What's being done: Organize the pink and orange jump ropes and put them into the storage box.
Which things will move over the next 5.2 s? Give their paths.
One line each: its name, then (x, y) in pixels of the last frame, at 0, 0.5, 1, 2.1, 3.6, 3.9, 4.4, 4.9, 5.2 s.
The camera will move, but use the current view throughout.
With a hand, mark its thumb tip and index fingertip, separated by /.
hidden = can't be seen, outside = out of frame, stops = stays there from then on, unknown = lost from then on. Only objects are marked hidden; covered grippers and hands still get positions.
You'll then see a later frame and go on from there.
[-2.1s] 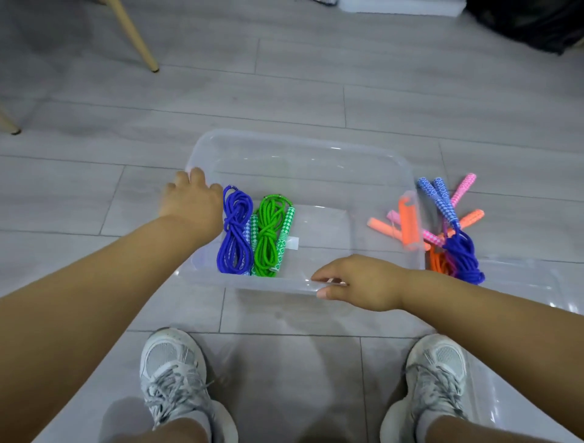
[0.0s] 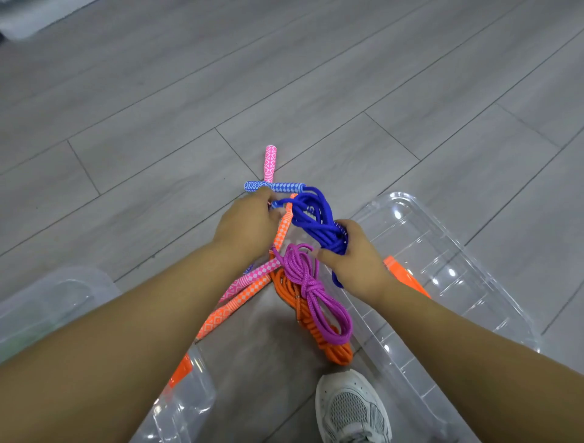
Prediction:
blue jump rope with patterned handles: (315, 217) (304, 247) (297, 255) (265, 303) (42, 437) (76, 379) (94, 391) (82, 399) (88, 391)
left hand: (280, 203)/(274, 198) (281, 234)/(280, 239) (282, 258)/(283, 260) (221, 283)/(228, 262) outside outside outside/(76, 429) outside outside
right hand: (314, 248)/(329, 222) (304, 279)/(312, 229) (308, 303)/(312, 245) (346, 323)/(310, 281) (90, 422)/(67, 382) (110, 393)/(105, 341) (100, 417)/(117, 374) (77, 428)/(99, 381) (66, 422)/(83, 384)

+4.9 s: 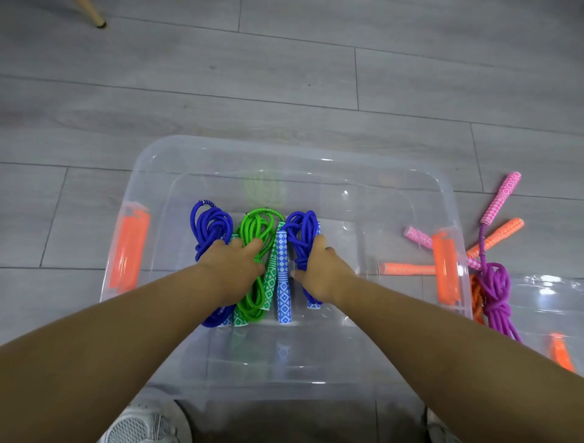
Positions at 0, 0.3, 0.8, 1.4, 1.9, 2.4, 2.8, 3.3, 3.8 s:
blue jump rope with patterned handles: (299, 251) (313, 250) stops
pink jump rope: (495, 292) (495, 292) (495, 292) (507, 306) (495, 282) (514, 281) (495, 283) (495, 304) (470, 308)
left hand: (248, 279)/(262, 261) (262, 274)/(268, 255) (455, 258)/(439, 228) (494, 295)/(482, 277) (447, 261)/(441, 249) (483, 287)/(481, 291) (480, 284)/(475, 297) (484, 257)/(481, 266) (492, 277)/(470, 273)
right hand: (293, 269)/(313, 248) (331, 264)/(335, 246) (562, 259)/(554, 233) (499, 330)/(513, 321) (507, 312)/(512, 300) (507, 318)/(516, 294) (479, 328)/(508, 289) (508, 346)/(521, 302) (513, 363)/(500, 308)

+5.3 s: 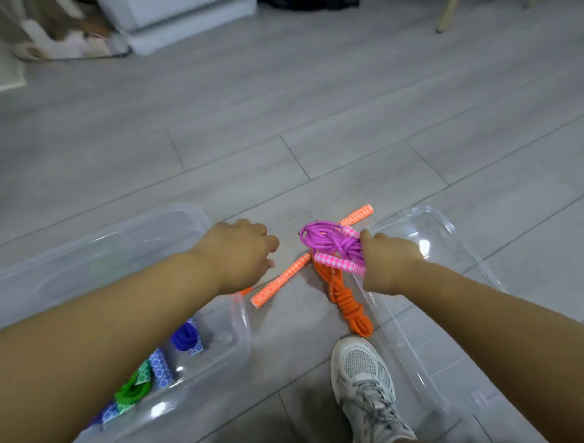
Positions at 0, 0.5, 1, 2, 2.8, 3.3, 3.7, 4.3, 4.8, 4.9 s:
pink jump rope: (334, 245) (211, 226) (159, 302) (191, 307) (195, 326) stops
orange jump rope: (341, 294) (341, 294) (341, 294) (341, 294) (341, 294) (335, 280) (334, 274) (326, 264) (302, 295) (306, 295)
left hand: (279, 254)/(280, 236) (88, 341)/(99, 315) (16, 368)/(21, 337) (1, 371)/(16, 340) (186, 276)/(188, 264) (310, 280)/(304, 268) (294, 273)/(290, 261) (307, 265)/(306, 270) (292, 262)/(289, 253) (299, 263)/(301, 257)
right hand: (365, 273)/(366, 241) (244, 287)/(245, 233) (162, 328)/(175, 282) (174, 344)/(200, 290) (274, 260)/(281, 242) (335, 304)/(349, 289) (345, 295)/(349, 287) (331, 303)/(339, 266) (339, 310)/(329, 286) (344, 316)/(334, 281)

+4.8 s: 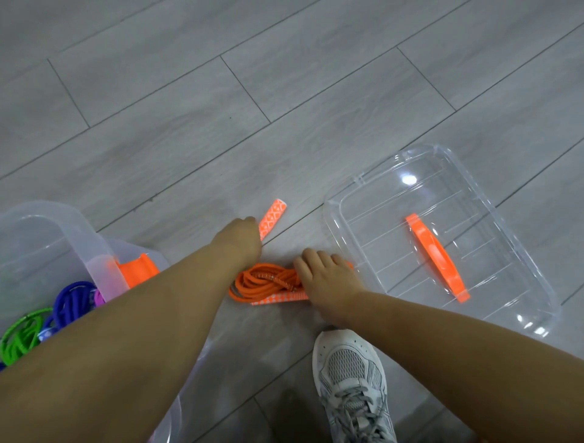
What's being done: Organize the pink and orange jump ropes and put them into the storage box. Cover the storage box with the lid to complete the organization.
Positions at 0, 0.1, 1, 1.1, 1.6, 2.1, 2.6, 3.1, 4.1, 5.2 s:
orange jump rope: (272, 281) (276, 280) (277, 260) (277, 250) (47, 207) outside (134, 295) (118, 332) (121, 320) (121, 320)
clear lid with orange handle: (437, 258) (437, 258) (437, 258) (437, 258) (437, 258) (437, 258) (437, 258) (437, 258) (437, 258) (375, 217)
left hand: (254, 242)/(250, 230) (263, 244)/(265, 233) (234, 242)/(233, 223) (206, 243)/(207, 219) outside outside outside outside (279, 328)/(266, 293) (300, 235)/(286, 198)
right hand: (318, 297)/(304, 268) (325, 303)/(310, 261) (304, 293)/(304, 242) (299, 284)/(308, 235) (90, 364)/(94, 249) outside/(4, 386) (129, 346)/(139, 296) (80, 364)/(99, 334) (438, 315)/(449, 287) (403, 294)/(429, 253)

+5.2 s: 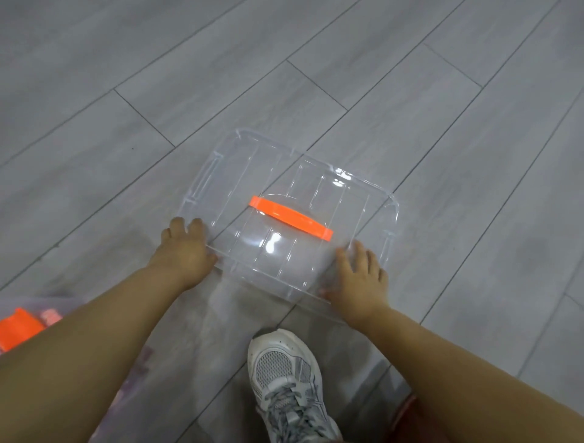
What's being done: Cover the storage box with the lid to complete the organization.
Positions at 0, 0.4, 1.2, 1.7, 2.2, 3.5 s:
clear lid with orange handle: (290, 219) (288, 220) (137, 174) outside outside outside
clear storage box with orange latches: (50, 365) (50, 365) (50, 365) (50, 365) (50, 365) outside
left hand: (215, 251)/(196, 218) (214, 243)/(172, 216) outside outside outside outside
right hand: (322, 286)/(339, 244) (355, 284)/(374, 252) (315, 223)/(311, 174) outside outside outside/(5, 287)

